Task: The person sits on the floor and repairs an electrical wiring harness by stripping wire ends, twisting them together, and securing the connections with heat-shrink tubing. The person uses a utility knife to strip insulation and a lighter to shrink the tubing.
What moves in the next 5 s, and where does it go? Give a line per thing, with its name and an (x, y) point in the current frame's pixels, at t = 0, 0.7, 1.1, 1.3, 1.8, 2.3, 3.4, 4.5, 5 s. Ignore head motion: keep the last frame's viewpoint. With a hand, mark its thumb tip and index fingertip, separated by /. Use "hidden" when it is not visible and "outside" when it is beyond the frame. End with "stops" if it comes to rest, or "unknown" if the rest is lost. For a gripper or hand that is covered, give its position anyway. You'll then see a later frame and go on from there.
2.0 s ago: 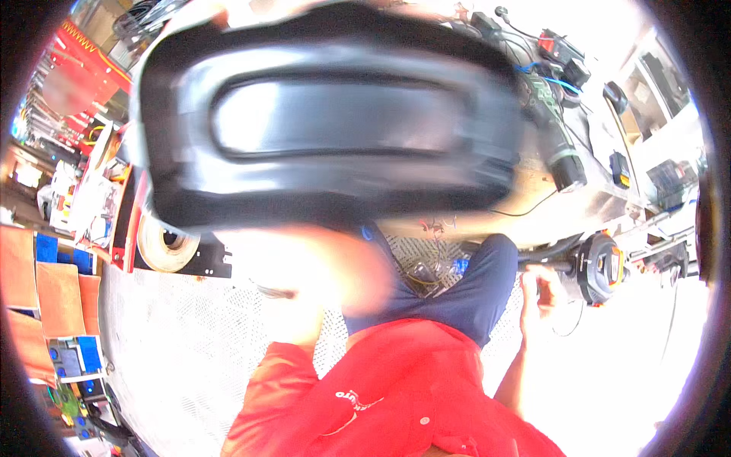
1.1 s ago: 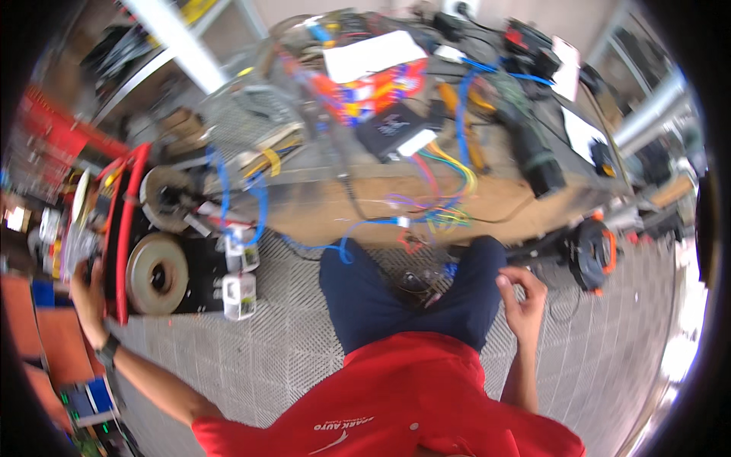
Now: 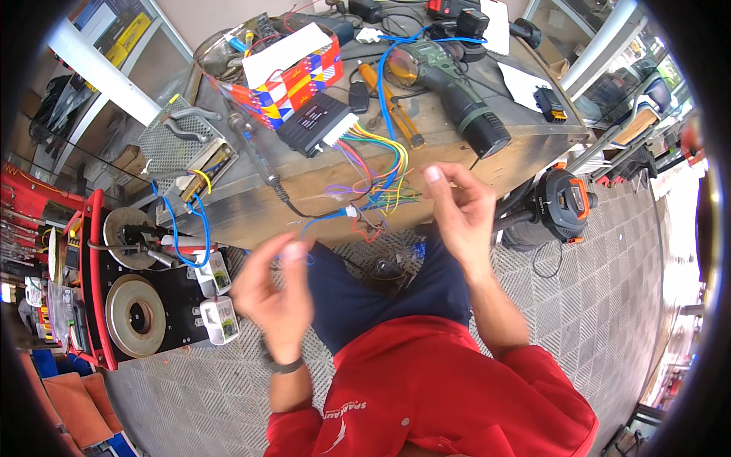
multicolored wiring harness with black module: (356, 149) (360, 165) (355, 173) (353, 169) (358, 169) (358, 170) (356, 168) (355, 172) (364, 173)
left hand: (291, 247)/(283, 233) (365, 163)/(372, 169) (354, 187)/(359, 188) (349, 180)/(354, 173) (356, 172)/(366, 170) (365, 172)/(368, 164) (364, 167)/(372, 163) (348, 174)/(340, 162) (439, 256)/(450, 238)
right hand: (429, 172)/(420, 171) (384, 198)/(380, 188) (381, 182)/(372, 188) (375, 181)/(363, 184) (395, 184)/(393, 177) (394, 181)/(397, 179) (406, 180)/(399, 173) (463, 237)/(457, 237) (453, 246)/(459, 246)

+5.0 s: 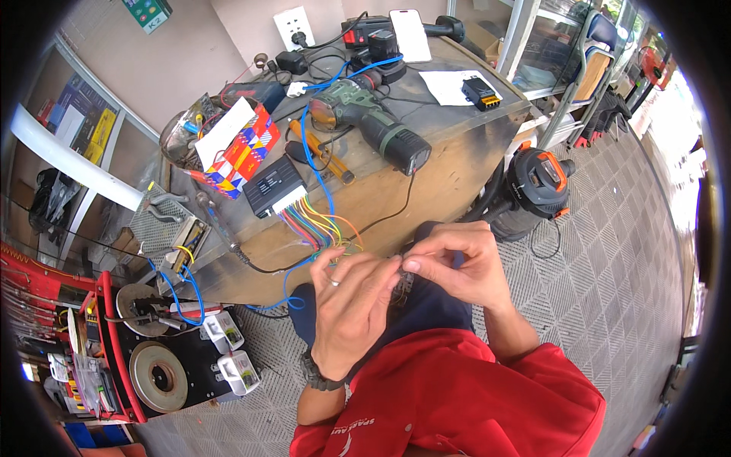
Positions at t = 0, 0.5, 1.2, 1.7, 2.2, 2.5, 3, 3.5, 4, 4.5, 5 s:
left hand: (392, 275)/(395, 257) (379, 273)/(382, 259) (374, 265)/(370, 254) (377, 268)/(371, 262) (384, 274)/(377, 273) (386, 272)/(378, 272) (349, 285)/(335, 273) (302, 238)/(289, 226) (305, 214)/(308, 209) (298, 215)/(304, 212) (296, 216)/(303, 214)
right hand: (403, 263)/(410, 261) (397, 286)/(408, 276) (403, 277)/(415, 264) (398, 292)/(394, 270) (386, 277)/(391, 263) (385, 270)/(390, 258) (401, 273)/(408, 264) (357, 225)/(353, 214) (328, 224)/(334, 217) (320, 217)/(329, 217) (316, 221)/(322, 220)

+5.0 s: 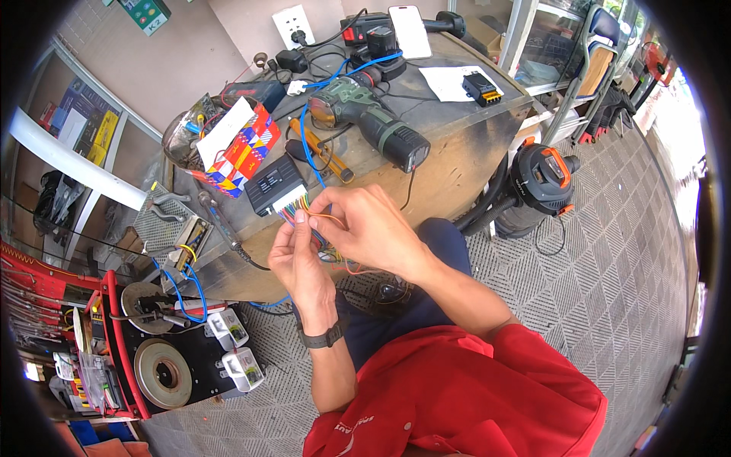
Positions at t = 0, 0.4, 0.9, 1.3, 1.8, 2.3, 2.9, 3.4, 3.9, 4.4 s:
right hand: (316, 218)/(322, 218) (317, 216)/(320, 219) (319, 214)/(317, 215) (328, 214)/(325, 216) (324, 229)/(330, 223) (329, 221)/(329, 221) (323, 224)/(323, 219) (324, 215)/(329, 214) (322, 224)/(327, 221) (314, 240)/(332, 253)

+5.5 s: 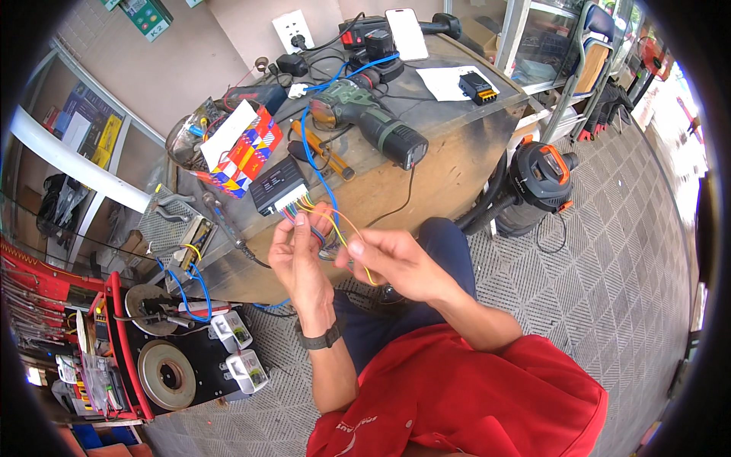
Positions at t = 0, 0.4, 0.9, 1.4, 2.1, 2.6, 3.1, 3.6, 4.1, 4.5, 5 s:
multicolored wiring harness with black module: (303, 210) (306, 212) (310, 220) (308, 217) (305, 216) (306, 219) (299, 217) (298, 222) (298, 222) (297, 221) (301, 230)
left hand: (300, 213)/(304, 212) (297, 213)/(302, 208) (387, 273)/(392, 238) (373, 253)/(373, 237) (337, 238)/(342, 232) (362, 250)/(362, 250) (335, 239)/(348, 242) (335, 249)/(333, 238) (349, 253)/(345, 240) (351, 260)/(354, 248) (323, 257)/(333, 249)
right hand: (349, 240)/(336, 265) (402, 263)/(403, 277) (386, 266)/(397, 267) (404, 238)/(411, 237) (375, 268)/(372, 257) (380, 245)/(378, 236) (369, 228)/(352, 210) (372, 248)/(359, 224) (365, 247)/(354, 234) (360, 249)/(356, 240) (214, 213)/(228, 197)

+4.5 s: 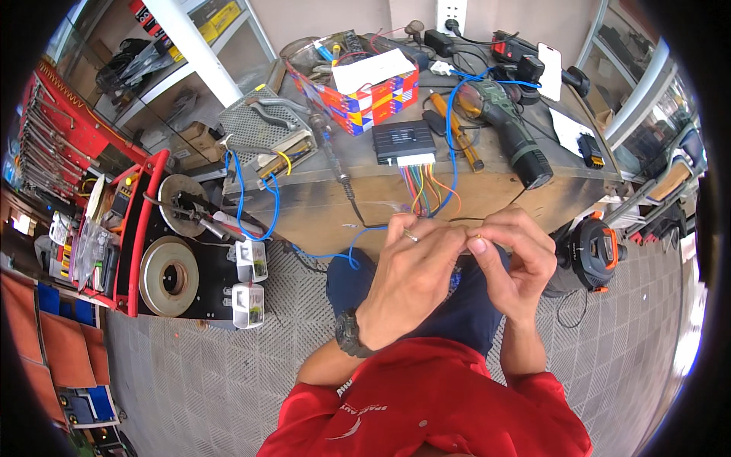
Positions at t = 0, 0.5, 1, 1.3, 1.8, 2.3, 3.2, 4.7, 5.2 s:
multicolored wiring harness with black module: (420, 184) (412, 195) (411, 200) (418, 180) (432, 181) (431, 180) stops
gray-handled cutting pliers: (278, 112) (278, 112) (268, 106) (583, 115) (495, 237) (494, 236) (461, 257) (492, 240) (490, 239)
left hand: (451, 245)/(464, 234) (425, 229)/(432, 227) (402, 215)/(410, 204) (411, 202)/(421, 196) (461, 206)/(461, 198) (456, 208)/(456, 203) (436, 185)/(444, 235) (459, 201)/(455, 200) (457, 203)/(453, 202)
right hand: (468, 239)/(472, 228) (360, 132)/(373, 126) (264, 121)/(286, 111) (596, 112)/(547, 113) (488, 250)/(492, 234) (487, 248)/(493, 240) (453, 272)/(441, 289) (491, 258)/(490, 236) (488, 260)/(490, 238)

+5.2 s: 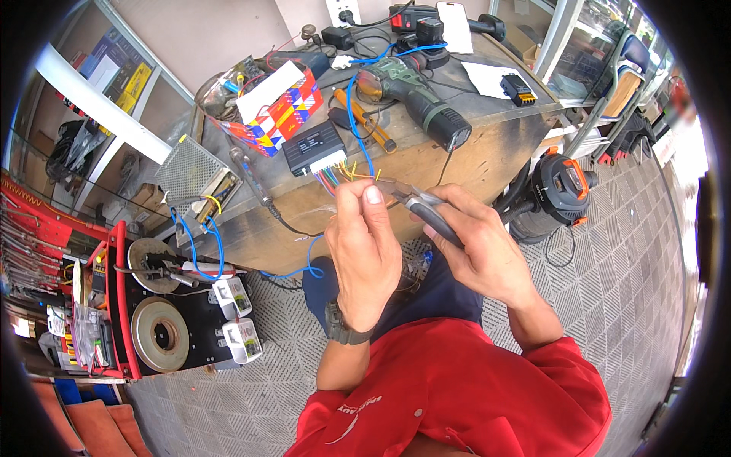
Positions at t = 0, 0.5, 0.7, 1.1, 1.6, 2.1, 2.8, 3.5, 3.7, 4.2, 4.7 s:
multicolored wiring harness with black module: (336, 176) (345, 182) (350, 178) (346, 182) (359, 212) (340, 181) stops
gray-handled cutting pliers: (427, 213) (420, 221) (375, 219) (419, 205) (172, 162) (195, 165) stops
left hand: (373, 190)/(372, 190) (395, 219)/(363, 241) (330, 165)/(346, 211) (316, 182)/(334, 223) (340, 199)/(357, 194) (344, 202)/(361, 201) (361, 207)/(369, 208) (363, 203)/(372, 208) (368, 207)/(371, 212) (362, 206)/(359, 202) (357, 205)/(355, 202)
right hand: (428, 234)/(423, 212) (425, 232)/(425, 259) (375, 224)/(381, 262) (432, 202)/(406, 244) (175, 178)/(200, 160) (385, 172)/(386, 153) (374, 181)/(370, 178) (410, 205)/(379, 196) (405, 202)/(380, 191) (399, 203)/(381, 177) (381, 199)/(384, 209)

